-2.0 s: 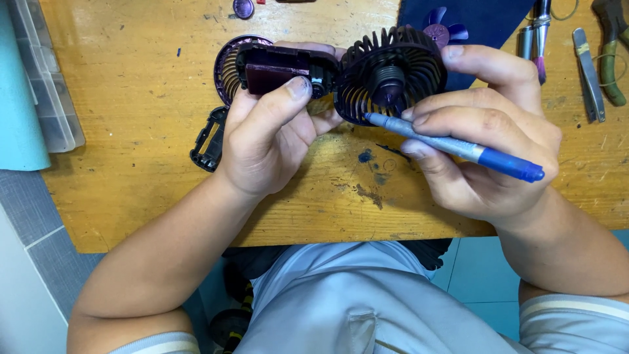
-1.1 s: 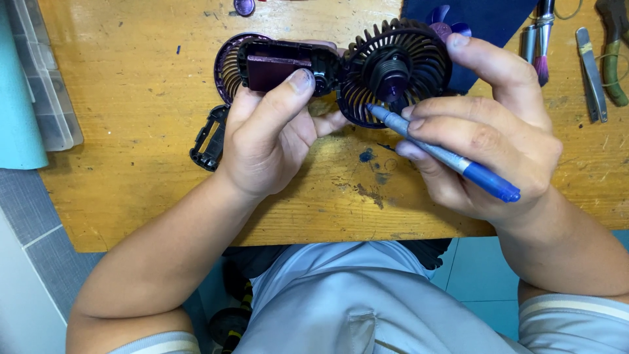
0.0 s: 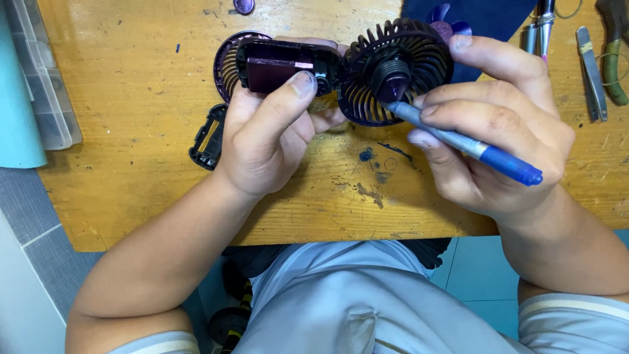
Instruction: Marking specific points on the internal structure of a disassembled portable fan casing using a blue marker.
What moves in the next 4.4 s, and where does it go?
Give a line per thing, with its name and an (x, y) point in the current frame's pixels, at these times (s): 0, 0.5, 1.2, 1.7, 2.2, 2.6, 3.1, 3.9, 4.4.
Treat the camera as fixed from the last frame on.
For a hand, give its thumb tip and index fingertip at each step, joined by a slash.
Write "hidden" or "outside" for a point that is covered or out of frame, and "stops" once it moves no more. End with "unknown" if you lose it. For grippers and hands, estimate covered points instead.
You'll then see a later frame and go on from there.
blue and grey marker: (462, 144) (450, 146) (450, 148) (455, 150) (468, 148) (476, 148) (462, 148) (452, 147) (455, 145)
right hand: (417, 129)/(426, 116) (410, 135)/(419, 122) (407, 140)/(416, 128) (414, 147)/(418, 128) (418, 143)/(428, 128) (424, 145)/(435, 130) (419, 140)/(422, 125) (410, 137)/(419, 128) (415, 140)/(417, 124)

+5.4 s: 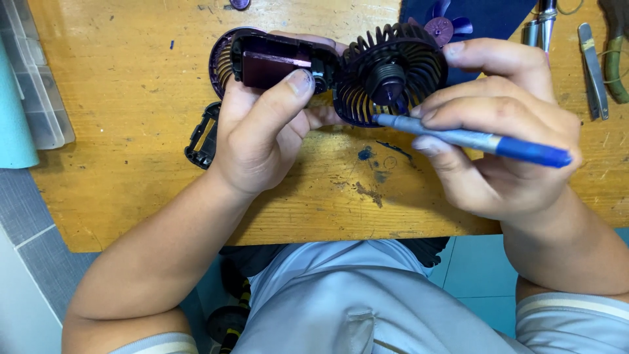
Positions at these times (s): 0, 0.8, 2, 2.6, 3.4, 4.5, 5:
left hand: (305, 80)/(328, 53) (312, 74)/(332, 60) (311, 83)/(336, 58) (309, 82)/(328, 44) (310, 74)/(328, 53) (315, 75)/(326, 87) (314, 77)/(339, 57)

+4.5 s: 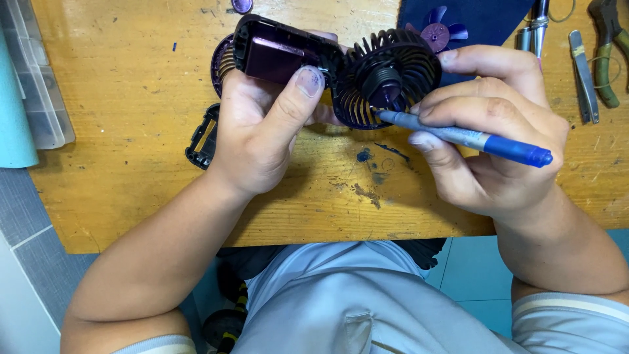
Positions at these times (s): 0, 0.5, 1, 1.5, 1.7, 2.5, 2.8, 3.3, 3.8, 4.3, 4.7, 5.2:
blue and grey marker: (462, 137) (468, 135) (472, 136) (474, 137) (471, 137) (458, 137) (455, 136) (458, 136) (459, 137) (463, 135) (482, 131) (450, 139)
left hand: (318, 76)/(328, 89) (317, 79)/(341, 60) (316, 79)/(336, 51) (318, 82)/(335, 52) (318, 80)/(335, 51) (316, 71)/(333, 51) (319, 74)/(327, 83) (318, 77)/(333, 42) (318, 78)/(333, 43) (319, 80)/(332, 42) stops
right hand: (422, 135)/(424, 120) (427, 136)/(428, 117) (425, 134)/(432, 118) (425, 137)/(432, 121) (424, 137)/(434, 123) (415, 134)/(418, 116) (414, 130)/(418, 116) (417, 131)/(422, 120) (422, 136)/(423, 123) (423, 136)/(427, 123) (433, 126)/(439, 116) (411, 135)/(415, 121)

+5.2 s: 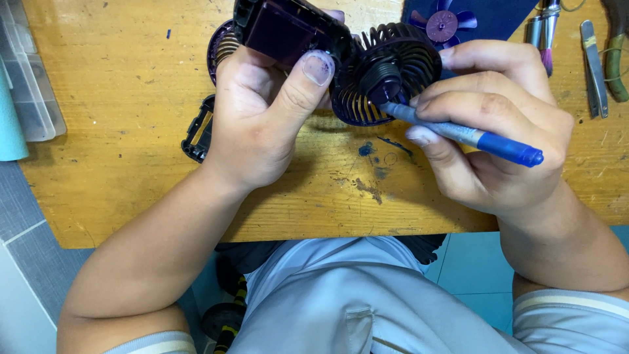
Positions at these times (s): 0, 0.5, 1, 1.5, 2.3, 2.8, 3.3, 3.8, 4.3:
dark purple portable fan casing: (344, 55) (344, 55) (344, 57) (345, 57) (346, 51) (353, 47) (353, 49) (354, 48) (352, 25)
blue and grey marker: (459, 133) (464, 130) (468, 129) (472, 125) (498, 111) (478, 128) (470, 132) (474, 130) outside
left hand: (322, 60)/(334, 24) (322, 61)/(335, 23) (323, 62)/(336, 31) (324, 66)/(337, 27) (327, 62)/(333, 40) (346, 87)/(337, 34) (345, 88)/(336, 26) (345, 88)/(335, 28) (350, 63)/(346, 27)
right hand: (418, 128)/(422, 113) (425, 127)/(427, 117) (423, 123)/(429, 119) (422, 118)/(431, 113) (447, 102)/(453, 97) (427, 122)/(436, 110) (424, 125)/(430, 118) (419, 129)/(431, 115) outside

